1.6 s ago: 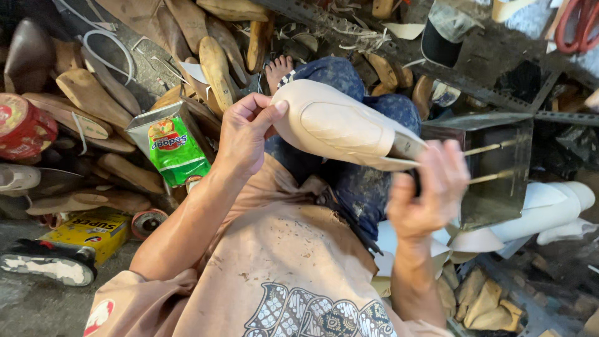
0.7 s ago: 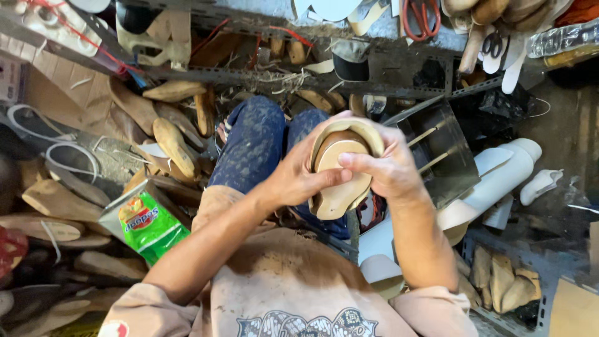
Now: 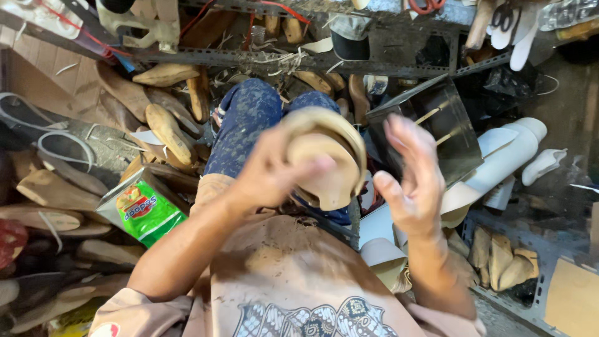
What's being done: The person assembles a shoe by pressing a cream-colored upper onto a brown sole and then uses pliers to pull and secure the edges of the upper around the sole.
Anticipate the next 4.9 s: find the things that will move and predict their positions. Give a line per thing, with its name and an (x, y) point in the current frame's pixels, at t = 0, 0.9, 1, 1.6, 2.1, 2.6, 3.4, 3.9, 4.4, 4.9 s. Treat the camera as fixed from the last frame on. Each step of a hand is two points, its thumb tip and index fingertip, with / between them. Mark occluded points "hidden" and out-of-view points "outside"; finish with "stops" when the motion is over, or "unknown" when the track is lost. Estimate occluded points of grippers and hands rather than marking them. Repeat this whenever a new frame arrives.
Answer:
cream shoe upper with sole on a wooden last: (323, 157) (242, 129) (252, 136) (265, 154) (265, 152) (269, 147) (263, 101) (274, 129) (282, 142) (275, 100)
metal pliers with black handles: hidden (344, 182) (340, 189) (351, 233) (352, 225) (351, 210) (308, 151) (342, 182) (354, 212) (317, 150)
left hand: (331, 161)/(337, 132) (260, 150)/(255, 108) (272, 159)/(270, 122) (299, 195)/(315, 170) (301, 194)/(318, 171) (295, 196)/(316, 150) (273, 130)/(276, 82) (290, 162)/(304, 122) (293, 175)/(319, 144) (282, 129)/(285, 81)
right hand: (376, 180)/(396, 131) (338, 212)/(321, 193) (337, 225)/(319, 201) (357, 263)/(340, 240) (358, 264)/(353, 261) (353, 242)/(352, 249) (303, 176)/(304, 182) (341, 214)/(337, 223) (356, 245)/(339, 236) (318, 179)/(324, 156)

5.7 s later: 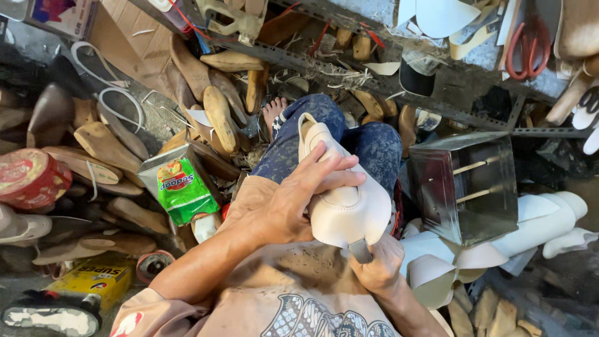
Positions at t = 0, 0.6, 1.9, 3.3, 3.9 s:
cream shoe upper with sole on a wooden last: (342, 187) (363, 147) (339, 150) (344, 197) (346, 182)
metal pliers with black handles: (362, 252) (380, 200) (350, 196) hidden (367, 250)
left hand: (345, 240)/(334, 165) (359, 177)/(375, 133) (353, 174)/(351, 130) (341, 271)/(353, 250) (366, 147)/(367, 135)
right hand: (345, 253)/(366, 250) (373, 232)/(370, 209) (347, 214)/(347, 200) (385, 237)/(389, 213) (458, 152)/(464, 131)

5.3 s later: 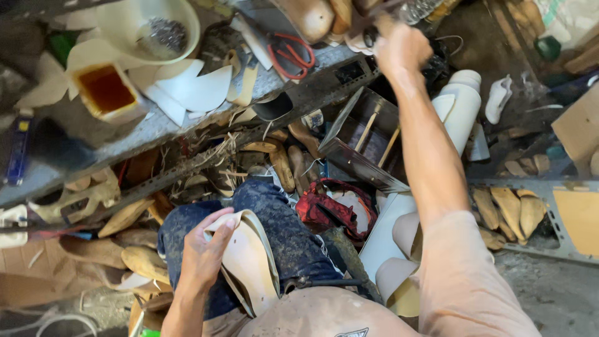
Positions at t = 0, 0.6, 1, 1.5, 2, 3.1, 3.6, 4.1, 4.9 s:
cream shoe upper with sole on a wooden last: (248, 260) (239, 261) (236, 262) (237, 263) (236, 263) (230, 256) stops
cobbler's hammer with wooden handle: (384, 25) (300, 227) (296, 231) (283, 217) (280, 222) (291, 269) stops
left hand: (234, 226)/(235, 217) (232, 230)/(234, 212) (223, 233)/(230, 213) (215, 238)/(229, 213) (197, 225)/(230, 211) (219, 226)/(221, 207) stops
right hand: (386, 46)/(393, 46) (283, 239)/(288, 230) (272, 245)/(278, 233) (256, 243)/(266, 240) (248, 239)/(253, 239) (171, 35)/(178, 45) (182, 35)/(188, 45) (176, 31)/(172, 25) (163, 20)/(166, 25)

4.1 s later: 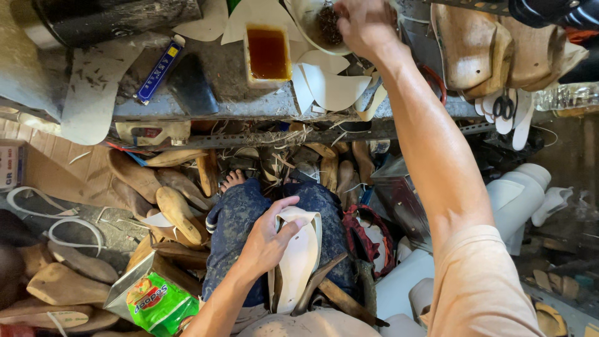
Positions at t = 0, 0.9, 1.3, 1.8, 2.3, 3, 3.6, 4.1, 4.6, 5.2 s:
small metal tack: hidden hidden hidden hidden hidden (335, 237) (332, 239) (330, 239) (302, 226) (299, 223)
left hand: (303, 225)/(302, 205) (301, 226)/(301, 205) (302, 226)/(302, 205) (301, 226)/(301, 205) (298, 228)/(296, 206) (295, 233)/(292, 208) (297, 232)/(295, 206) (300, 234)/(300, 205) stops
right hand: (339, 22)/(337, 14) (340, 10)/(338, 14) (337, 28)/(342, 42) (335, 18)/(346, 23) (354, 105)/(350, 112) (341, 243)/(337, 242) (337, 243)/(336, 244) (331, 246)/(331, 247) (309, 229)/(308, 231) (306, 226)/(306, 226)

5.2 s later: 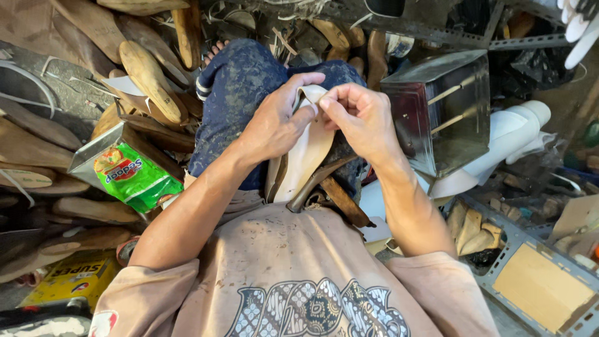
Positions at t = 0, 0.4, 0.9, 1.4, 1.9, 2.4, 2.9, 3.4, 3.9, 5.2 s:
cream shoe upper with sole on a wooden last: (301, 145) (304, 147) (310, 150) (306, 147) (310, 160) (294, 132) (290, 122) (364, 169) (354, 190) (306, 109)
metal pliers with black handles: (328, 204) (328, 204) (328, 204) (328, 204) (328, 204) (328, 204) (326, 199) (373, 218) (402, 258) (357, 219)
cobbler's hammer with wooden handle: (330, 186) (330, 186) (377, 168) (397, 155) (424, 82) outside (465, 4) stops
left hand: (316, 117)/(324, 83) (311, 118)/(320, 85) (316, 122)/(325, 89) (319, 139)/(326, 92) (322, 145)/(325, 103) (241, 177)/(224, 139) (342, 158)/(368, 93) (353, 204)/(389, 136) (375, 217)/(411, 203) (344, 151)/(352, 107)
right hand: (325, 108)/(324, 109) (368, 132)/(366, 146) (365, 192)/(365, 195) (368, 161)/(368, 142) (408, 101)/(424, 85) outside (337, 219)/(343, 212) (376, 256)/(354, 229) (408, 291)/(403, 287) (353, 261)/(351, 250)

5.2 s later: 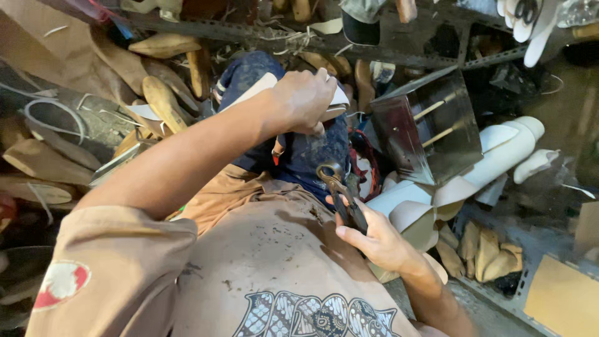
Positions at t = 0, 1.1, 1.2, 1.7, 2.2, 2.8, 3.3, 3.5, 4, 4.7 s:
cream shoe upper with sole on a wooden last: (285, 98) (285, 126) (284, 128) (289, 121) (285, 92) (288, 92) (292, 110) stops
metal pliers with black handles: (341, 197) (308, 195) (310, 194) (310, 185) (301, 144) (303, 136) (300, 149) (298, 146) stops
left hand: (323, 134)/(326, 94) (259, 172)/(263, 151) (259, 175)/(264, 152) (273, 162)/(267, 139) (269, 124)/(258, 100) (265, 119)/(260, 96) (267, 129)/(262, 107) stops
right hand: (337, 233)/(336, 224) (310, 216)/(304, 203) (312, 215)/(307, 202) (312, 209)/(312, 202) (305, 166)/(306, 158) (302, 158)/(302, 167) (302, 164)/(298, 163) (299, 158)/(295, 157) (300, 156)/(297, 153) (301, 160)/(302, 160)

